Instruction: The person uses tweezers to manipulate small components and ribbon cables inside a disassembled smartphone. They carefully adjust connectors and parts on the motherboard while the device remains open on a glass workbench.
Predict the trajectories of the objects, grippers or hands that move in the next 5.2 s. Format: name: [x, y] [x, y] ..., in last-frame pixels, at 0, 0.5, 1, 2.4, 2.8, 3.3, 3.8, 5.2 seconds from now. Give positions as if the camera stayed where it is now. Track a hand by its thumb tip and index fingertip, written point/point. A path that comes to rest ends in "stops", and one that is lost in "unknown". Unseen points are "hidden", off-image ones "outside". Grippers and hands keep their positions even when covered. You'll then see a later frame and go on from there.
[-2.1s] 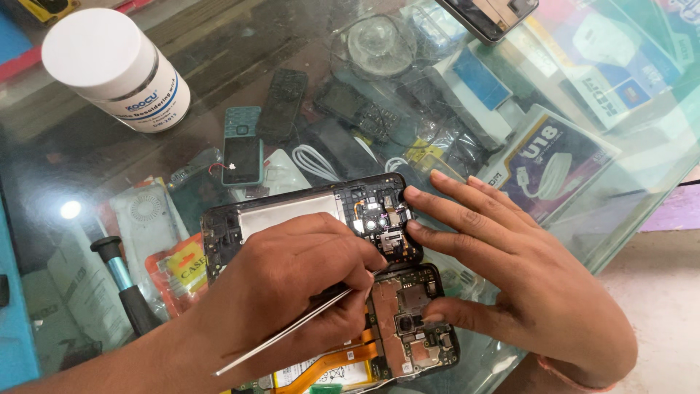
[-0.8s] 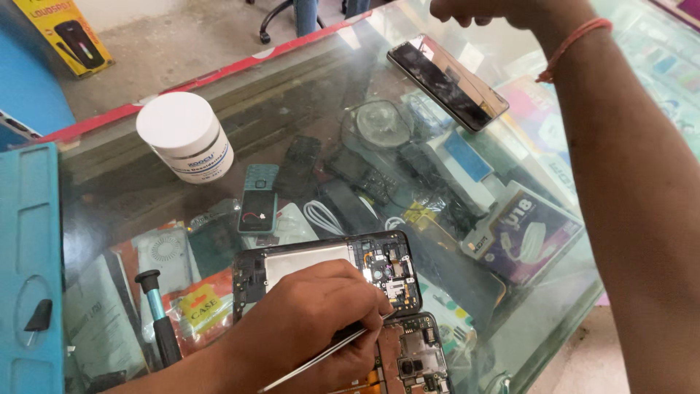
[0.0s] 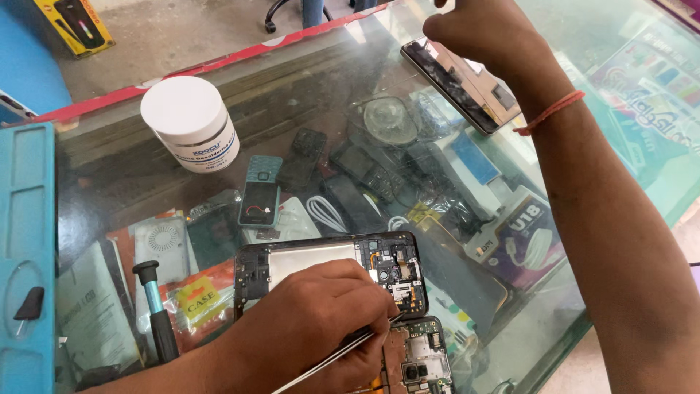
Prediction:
metal tweezers: [331, 358] [340, 357] [343, 354] [346, 361] [352, 364] [345, 361] [314, 341] [341, 358]
black smartphone with glossy screen: [459, 88] [459, 88] [472, 65] [507, 94] stops
left hand: [375, 339]/[379, 327] [375, 339]/[377, 327] [378, 337]/[384, 322] [381, 357]/[382, 337] [377, 359]/[385, 339] [380, 360]/[389, 340] [372, 329]/[353, 317] [381, 346]/[396, 324]
right hand: [435, 36]/[443, 16] [416, 113]/[411, 43] [472, 87]/[443, 44] [382, 256]/[393, 233] [384, 257]/[393, 233] [385, 254]/[391, 233] [383, 255]/[395, 229] [384, 258]/[392, 228]

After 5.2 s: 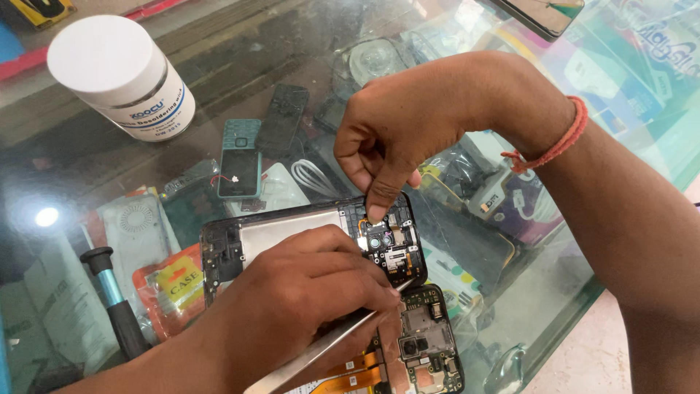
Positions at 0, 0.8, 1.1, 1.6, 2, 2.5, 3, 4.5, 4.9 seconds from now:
metal tweezers: [326, 343] [333, 333] [345, 330] [305, 345] [309, 344] [316, 339] [316, 336] [288, 326] [291, 329]
left hand: [372, 325]/[387, 301] [369, 325]/[373, 305] [374, 324]/[375, 309] [369, 343]/[364, 325] [371, 338]/[368, 321] [373, 324]/[375, 303] [374, 327]/[376, 303] [354, 308]/[346, 289] [356, 310]/[339, 302]

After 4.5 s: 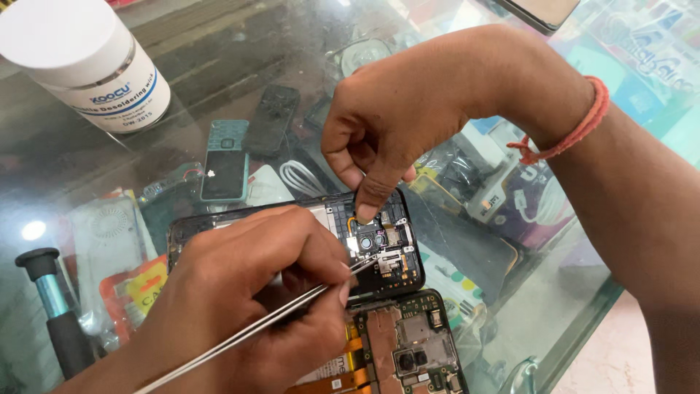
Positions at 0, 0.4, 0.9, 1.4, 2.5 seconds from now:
metal tweezers: [257, 326] [262, 330] [269, 329] [272, 335] [258, 251]
left hand: [336, 306]/[327, 283] [339, 309]/[319, 299] [349, 313]/[327, 299] [352, 318]/[332, 303] [234, 313]/[231, 270]
right hand: [370, 220]/[381, 188] [369, 223]/[376, 189] [367, 222]/[373, 189] [367, 224]/[375, 189] [353, 245]/[363, 195]

